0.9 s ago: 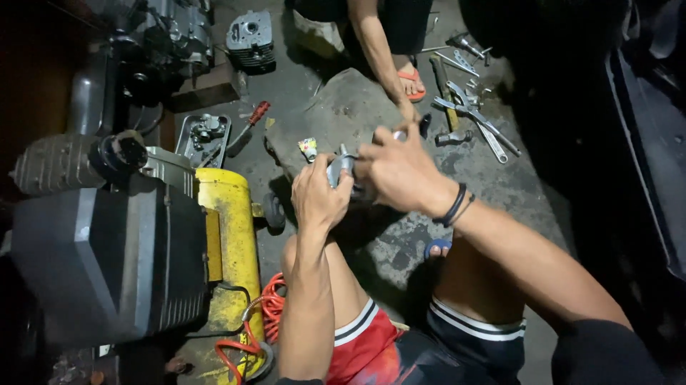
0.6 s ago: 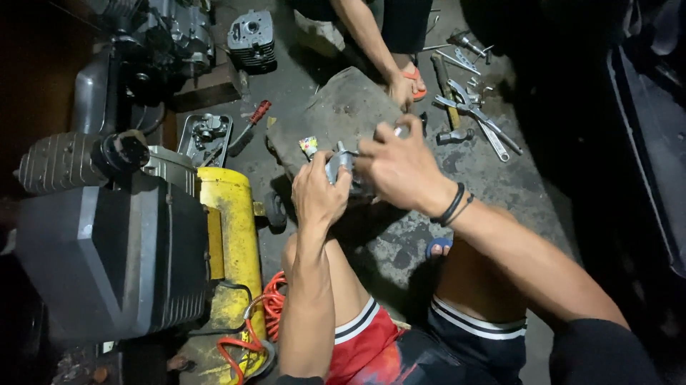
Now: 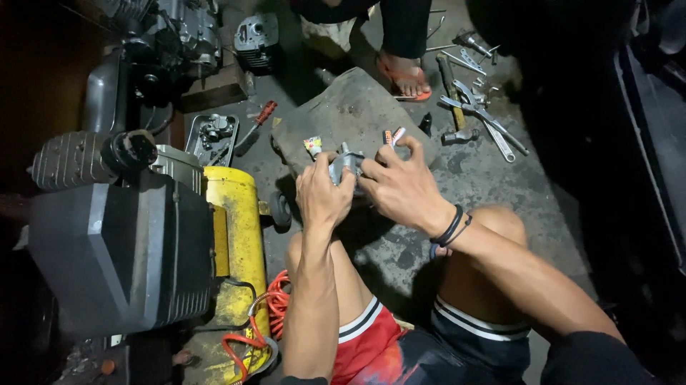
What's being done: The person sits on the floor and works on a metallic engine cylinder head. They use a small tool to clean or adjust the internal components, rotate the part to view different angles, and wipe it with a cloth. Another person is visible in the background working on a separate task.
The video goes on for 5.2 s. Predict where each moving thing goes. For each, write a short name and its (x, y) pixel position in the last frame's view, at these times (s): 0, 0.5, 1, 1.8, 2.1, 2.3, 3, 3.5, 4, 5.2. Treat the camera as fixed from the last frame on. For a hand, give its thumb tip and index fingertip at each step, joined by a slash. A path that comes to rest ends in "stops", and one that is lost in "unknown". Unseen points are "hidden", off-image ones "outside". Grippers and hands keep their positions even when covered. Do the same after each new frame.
metal engine cylinder head: (347, 174) (354, 174) (351, 177) (350, 182) (351, 178) (353, 180) (359, 159) (356, 164) (365, 156) (369, 148)
small thin metal tool: hidden hidden (417, 144) (403, 139) (405, 140) (410, 138) (413, 136) (410, 136) (403, 146) (382, 157)
left hand: (349, 172)/(337, 160) (340, 172)/(330, 160) (345, 180)/(335, 166) (345, 191)/(339, 180) (338, 180)/(334, 183) (332, 177)/(333, 188) (332, 160)/(339, 177) (323, 162)/(333, 178) (342, 156)/(352, 176) (362, 150)/(367, 166)
right hand: (365, 178)/(374, 181) (377, 179)/(386, 186) (424, 146)/(423, 142) (414, 146)/(409, 135) (419, 144)/(414, 135) (420, 144)/(416, 136) (423, 139)/(420, 134) (413, 141)/(412, 134) (403, 148)/(401, 142) (387, 158)/(391, 160)

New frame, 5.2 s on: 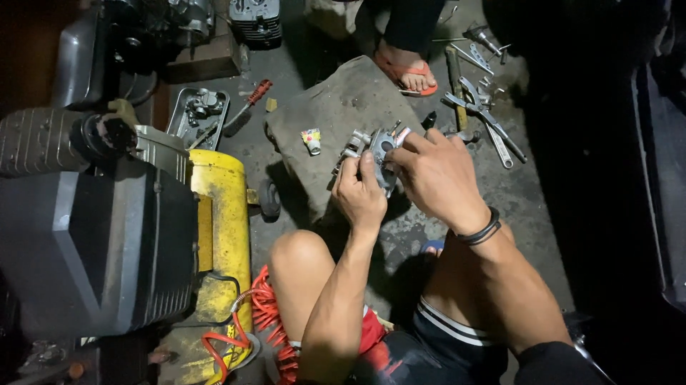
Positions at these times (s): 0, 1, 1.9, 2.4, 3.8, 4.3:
metal engine cylinder head: (378, 158) (374, 177) (325, 199) (357, 203) stops
small thin metal tool: (389, 164) hidden (319, 148) (331, 149) (356, 143) (358, 142)
left hand: (367, 153)/(370, 170) (368, 157)/(372, 173) (328, 163)/(296, 137) (330, 155)/(325, 144) (357, 145)/(350, 142) (357, 153)/(353, 139)
right hand: (395, 166)/(398, 168) (407, 144)/(402, 146) (331, 150)/(337, 147) (339, 151)/(350, 153) (369, 138)/(377, 142) (375, 146)/(373, 133)

